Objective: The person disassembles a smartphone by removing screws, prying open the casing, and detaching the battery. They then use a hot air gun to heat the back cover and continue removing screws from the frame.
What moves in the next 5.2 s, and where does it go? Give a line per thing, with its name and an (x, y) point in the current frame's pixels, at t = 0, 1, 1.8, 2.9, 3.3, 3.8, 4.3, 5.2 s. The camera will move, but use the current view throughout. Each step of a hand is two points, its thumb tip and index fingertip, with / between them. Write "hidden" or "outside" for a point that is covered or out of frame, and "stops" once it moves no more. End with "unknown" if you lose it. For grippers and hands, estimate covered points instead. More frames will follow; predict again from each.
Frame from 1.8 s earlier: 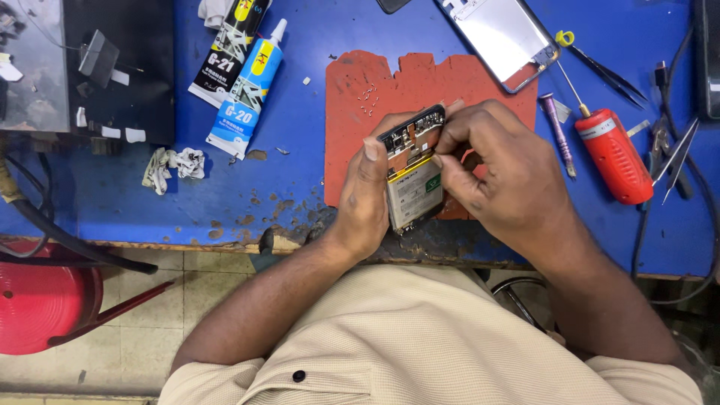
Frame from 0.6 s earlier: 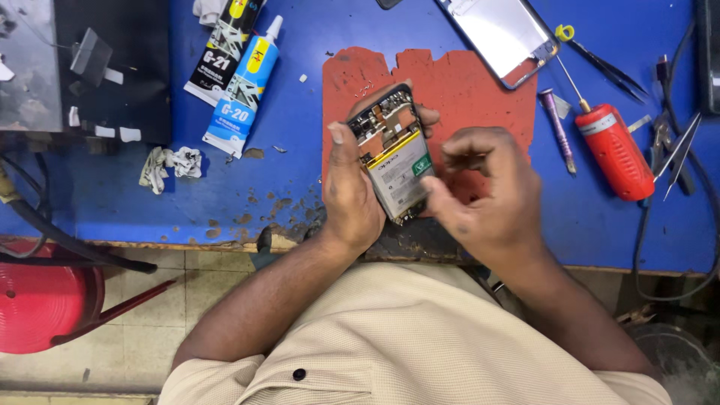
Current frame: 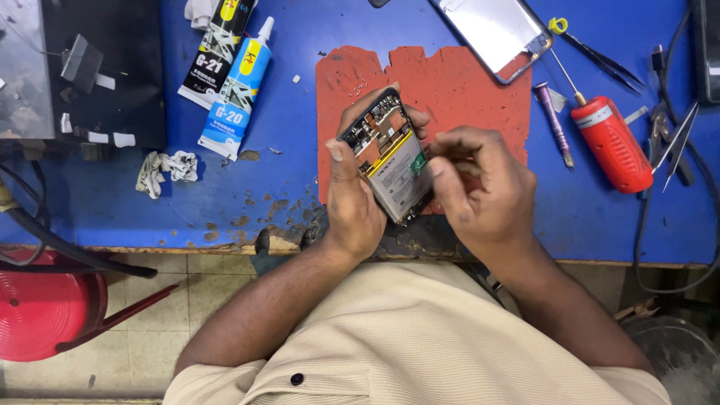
black smartphone chassis: (389, 155) (400, 172) (412, 163) (405, 189) (406, 193) (413, 189) (417, 178) (307, 145)
white and yellow phone battery: (399, 177) (403, 193) (412, 188) (402, 210) (402, 218) (404, 225) (414, 226) (554, 242)
left hand: (331, 148)/(394, 107) (345, 131)/(430, 126) (379, 153)/(437, 149) (361, 139)/(437, 155) (363, 139)/(443, 164) (366, 146)/(443, 172) (375, 167)/(446, 160) (237, 142)/(327, 107)
right hand: (428, 166)/(442, 143) (437, 193)/(451, 197) (404, 214)/(447, 188) (432, 222)/(444, 225) (433, 232)/(456, 242) (437, 246)/(457, 254) (447, 252)/(449, 248) (551, 258)/(567, 273)

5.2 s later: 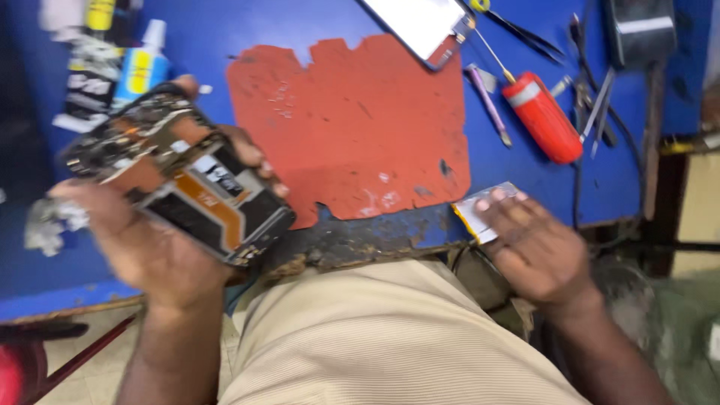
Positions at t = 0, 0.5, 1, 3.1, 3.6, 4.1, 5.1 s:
black smartphone chassis: (180, 177) (206, 173) (244, 168) (226, 175) (221, 181) (235, 176) (295, 210)
white and yellow phone battery: (488, 213) (503, 192) (509, 189) hidden outside outside outside
left hand: (66, 201)/(199, 122) (107, 191)/(223, 146) (139, 153)/(253, 113) (135, 157)/(254, 130) (125, 161)/(248, 132) (140, 132)/(249, 105) (253, 178)/(325, 171)
right hand: (488, 229)/(505, 242) (449, 248)/(489, 183) (452, 239)/(486, 173) unknown

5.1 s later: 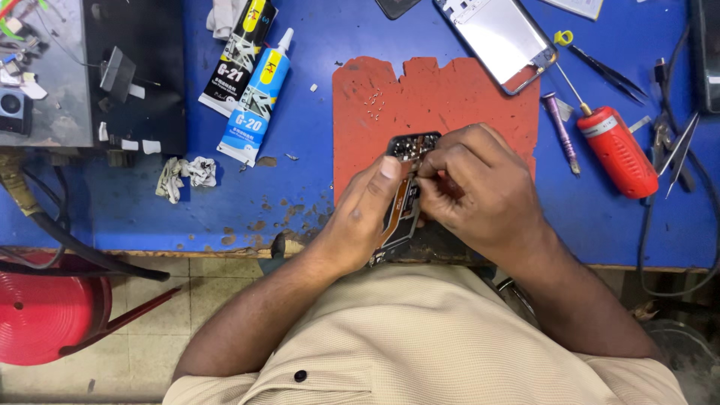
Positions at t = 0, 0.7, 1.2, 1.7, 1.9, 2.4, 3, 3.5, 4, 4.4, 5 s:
black smartphone chassis: (403, 197) (384, 169) (416, 123) (419, 131) (426, 128) (431, 123) (396, 121) (307, 98) (328, 110) (357, 122) (426, 155)
phone display panel with flex cable: hidden hidden (415, 124) (421, 136) (428, 139) (434, 141) (449, 199) (502, 203) (674, 45) (648, 56) (645, 87)
red rotary tool with metal shaft: (616, 152) (616, 152) (616, 152) (616, 152) (616, 152) (616, 152) (616, 152) (616, 152) (616, 152) (616, 152) (659, 167)
thin black film sheet: hidden hidden hidden hidden hidden hidden (397, 108) (300, 89) (320, 101) (352, 113) (450, 135)
left hand: (387, 161)/(430, 173) (332, 120)/(407, 124) (344, 120)/(341, 45) (351, 108)/(455, 57) (377, 130)/(465, 67) (392, 139)/(477, 79) (323, 82)/(420, 37) (173, 59)/(277, 3) (202, 61)/(306, 14) (287, 62)/(340, 24) (441, 151)/(465, 102)
right hand: (426, 174)/(435, 165) (422, 213)/(448, 206) (457, 177)/(461, 136) (455, 155)/(474, 119) (435, 159)/(437, 117) (433, 169)/(446, 126) (464, 202)/(484, 188) (546, 212)/(562, 236) (702, 98)/(702, 88) (692, 125)/(679, 91) (626, 171)/(669, 136)

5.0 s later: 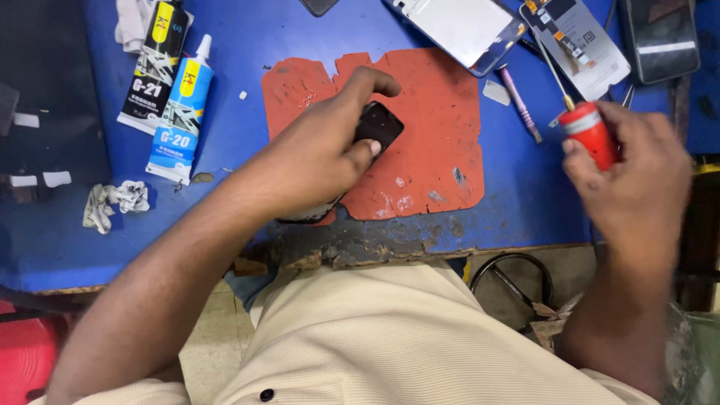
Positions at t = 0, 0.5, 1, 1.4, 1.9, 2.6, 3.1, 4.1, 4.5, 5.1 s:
red rotary tool with metal shaft: (593, 139) (547, 179) (470, 143) (465, 137) (445, 141) (401, 155) (387, 156) (330, 172) (314, 177) (278, 195)
thin black film sheet: (377, 127) (370, 134) (368, 142) (372, 143) (374, 145) (370, 146) (370, 149) stops
left hand: (370, 146)/(387, 90) (359, 143)/(363, 80) (355, 152)/(373, 83) (356, 153)/(379, 88) (358, 153)/(382, 89) (356, 155)/(378, 90) (354, 155)/(379, 93) (351, 144)/(378, 94) stops
right hand: (566, 144)/(603, 105) (542, 187)/(562, 163) (520, 154)/(517, 138) (517, 151)/(510, 137) (499, 154)/(496, 140) (475, 165)/(474, 151) (467, 166)/(464, 149) (437, 174)/(429, 159) (428, 176)/(418, 165) (406, 195)/(398, 179)

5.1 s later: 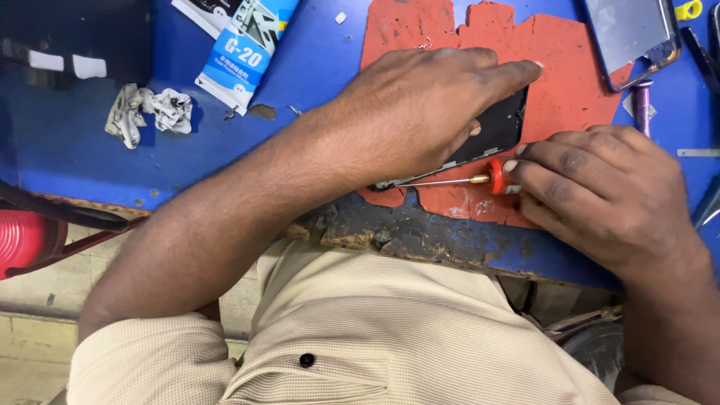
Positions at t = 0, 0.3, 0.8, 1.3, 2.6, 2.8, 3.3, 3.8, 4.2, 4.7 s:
black smartphone chassis: (475, 137) (475, 134) (472, 134) (470, 43) (453, 21) (447, 22) (455, 15) outside outside outside
red rotary tool with metal shaft: (526, 178) (520, 182) (527, 198) (561, 207) (543, 191) (541, 191) (535, 191) (535, 198) (511, 204) (588, 193)
thin black film sheet: (493, 129) (493, 128) (496, 119) (488, 33) (470, 8) (463, 7) (472, 1) outside outside outside
left hand: (473, 113)/(529, 61) (482, 117)/(530, 61) (476, 115)/(539, 45) outside outside outside outside outside outside outside
right hand: (519, 189)/(527, 170) (511, 196)/(515, 177) (515, 208)/(519, 191) (542, 207)/(573, 188) (518, 191)/(553, 164) (507, 196)/(548, 167) (504, 190)/(543, 165) (506, 203)/(545, 169) (472, 213)/(508, 168) (543, 190)/(617, 165)

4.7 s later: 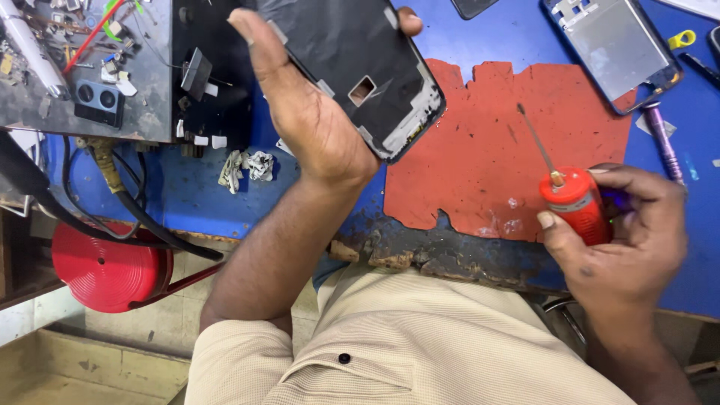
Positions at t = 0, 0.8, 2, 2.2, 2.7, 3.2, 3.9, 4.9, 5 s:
black smartphone chassis: (354, 65) (447, 46) (510, 163) (513, 176) (480, 146) (483, 133) (506, 156) (516, 158) (514, 155)
red rotary tool with metal shaft: (582, 211) (587, 218) (663, 198) stops
thin black film sheet: (347, 56) (444, 40) (545, 133) (604, 139) outside outside outside stops
left hand: (230, 26)/(349, 26) (360, 62)/(410, 25) (548, 167)/(567, 91) (528, 152)/(578, 112) (476, 83)/(543, 86) (438, 55)/(529, 51) (483, 113)/(552, 76) (485, 121)/(557, 65) (478, 109)/(555, 56)
right hand: (545, 212)/(608, 185) (546, 219)/(603, 196) (549, 177)/(546, 135) (597, 140)/(627, 139) (686, 158)/(716, 153) outside (521, 161)/(563, 97) (529, 157)/(560, 103) (541, 161)/(566, 114)

